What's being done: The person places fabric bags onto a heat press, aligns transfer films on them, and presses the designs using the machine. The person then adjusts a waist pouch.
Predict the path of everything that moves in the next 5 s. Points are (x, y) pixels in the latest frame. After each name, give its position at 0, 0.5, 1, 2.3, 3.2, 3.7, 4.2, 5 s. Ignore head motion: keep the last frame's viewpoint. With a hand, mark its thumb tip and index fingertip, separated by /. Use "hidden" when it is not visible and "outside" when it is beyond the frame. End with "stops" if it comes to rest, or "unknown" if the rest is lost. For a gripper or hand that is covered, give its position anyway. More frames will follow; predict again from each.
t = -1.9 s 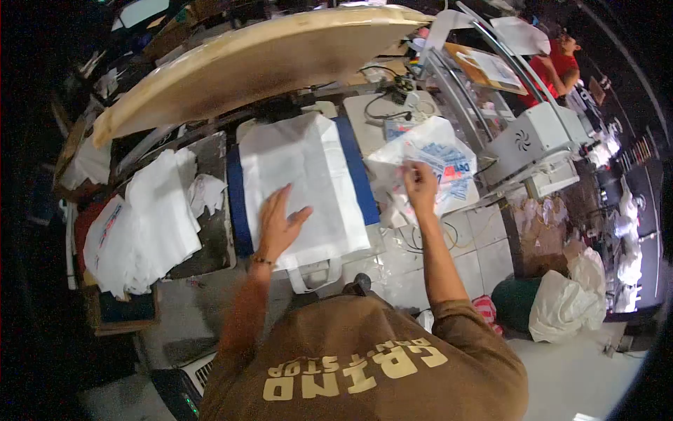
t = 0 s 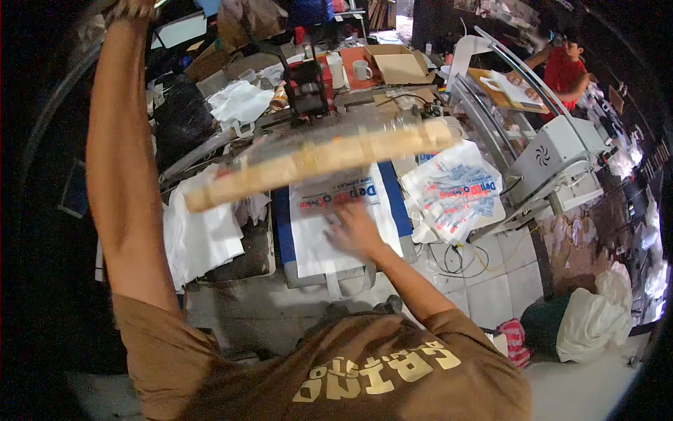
heat press upper platen with lever: hidden (350, 209) (329, 206) (334, 210) (334, 204) (337, 202) (338, 199) (343, 201)

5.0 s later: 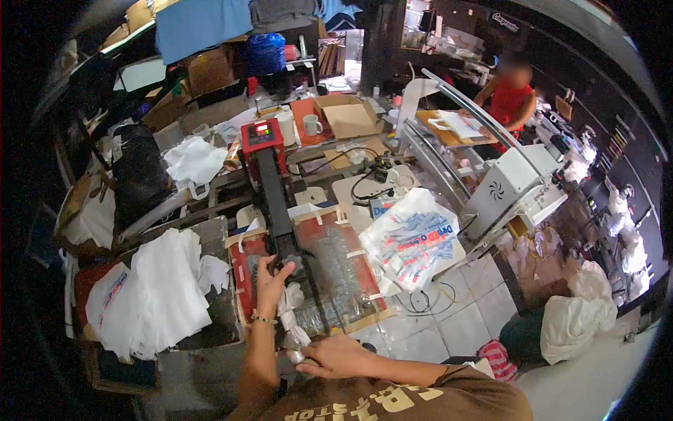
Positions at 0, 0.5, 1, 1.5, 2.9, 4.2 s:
heat press upper platen with lever: (305, 276) (308, 276) (309, 277) (307, 275) hidden (257, 153)

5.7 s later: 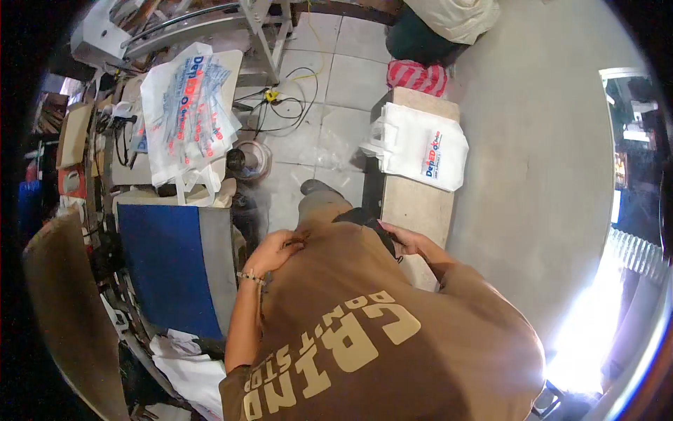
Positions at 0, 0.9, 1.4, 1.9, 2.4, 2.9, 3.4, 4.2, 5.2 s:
left hand: (300, 244)/(302, 235) (316, 237)/(317, 233) (354, 244)/(354, 241) (353, 241)/(352, 238) (349, 239)/(350, 236) (360, 250)/(361, 245) (363, 252)/(362, 246) (386, 241)/(400, 223) (374, 254)/(367, 247)
right hand: (379, 220)/(368, 236) (378, 208)/(365, 225) (381, 214)/(370, 224) (380, 208)/(367, 224) (380, 205)/(363, 220) (401, 264)/(400, 261) (383, 213)/(384, 214) (395, 231)/(376, 233) (394, 263)/(385, 229)

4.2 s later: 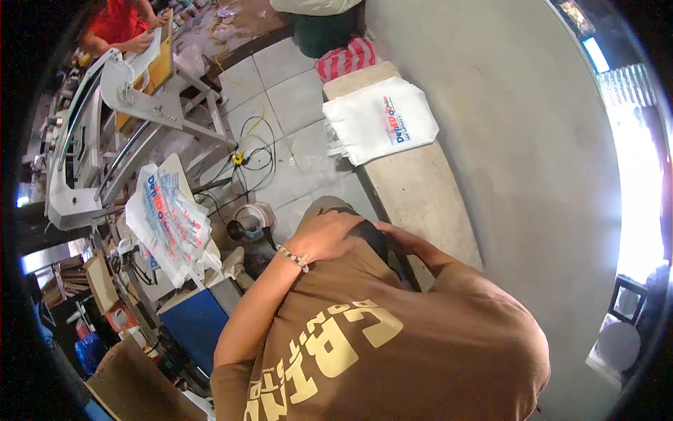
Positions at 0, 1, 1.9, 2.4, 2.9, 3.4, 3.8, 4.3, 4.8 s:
left hand: (352, 239)/(360, 214) (339, 260)/(333, 255) (349, 249)/(365, 235) (342, 251)/(357, 230) (345, 253)/(357, 232) (344, 252)/(358, 231) (345, 251)/(358, 230) (352, 253)/(368, 236) (319, 224)/(322, 217)
right hand: (374, 219)/(362, 229) (382, 251)/(366, 222) (376, 262)/(365, 227) (374, 250)/(365, 232) (370, 259)/(363, 236) (370, 260)/(362, 233) (372, 259)/(364, 233) (387, 248)/(368, 231) (377, 219)/(368, 217)

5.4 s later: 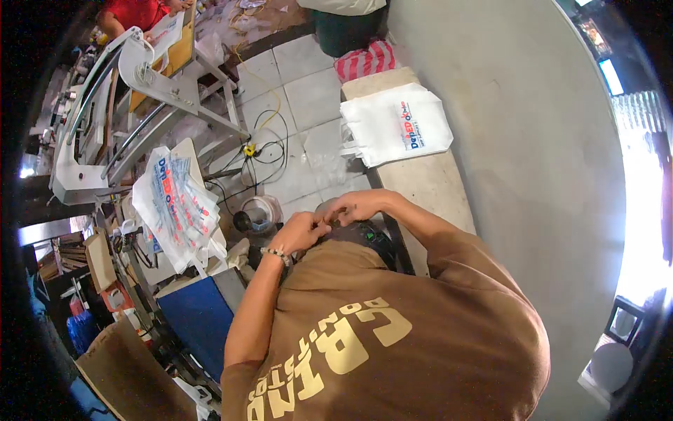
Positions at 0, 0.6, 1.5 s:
left hand: (328, 231)/(323, 226) (319, 233)/(314, 230) (309, 234)/(308, 230)
right hand: (341, 222)/(330, 219) (342, 214)/(338, 209) (393, 226)/(391, 224)

